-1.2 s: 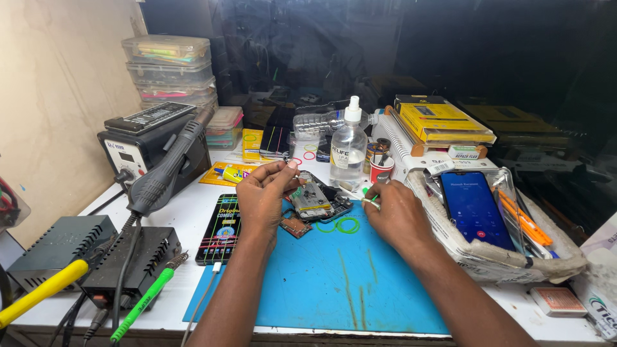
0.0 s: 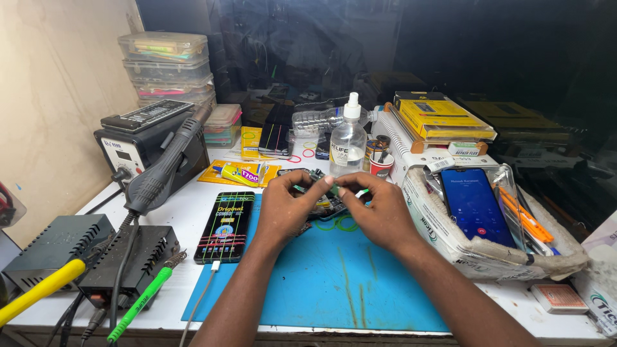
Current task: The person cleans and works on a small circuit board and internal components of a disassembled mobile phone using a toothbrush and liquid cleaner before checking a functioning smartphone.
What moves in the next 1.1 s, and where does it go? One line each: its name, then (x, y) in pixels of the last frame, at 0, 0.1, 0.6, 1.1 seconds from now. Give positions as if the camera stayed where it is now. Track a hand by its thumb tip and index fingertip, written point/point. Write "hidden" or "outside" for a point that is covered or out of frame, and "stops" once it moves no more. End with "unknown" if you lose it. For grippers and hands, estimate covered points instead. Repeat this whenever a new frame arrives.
small green circuit board: (333, 190) (337, 187) (345, 242) (348, 243)
white cotton swab: (301, 189) (288, 188) (261, 171) (262, 172)
left hand: (329, 180)/(320, 195) (313, 170)/(310, 188) (287, 192)/(274, 187) (307, 224)/(277, 209)
right hand: (341, 193)/(337, 183) (353, 188)/(345, 182) (347, 219)/(341, 217) (354, 209)/(342, 207)

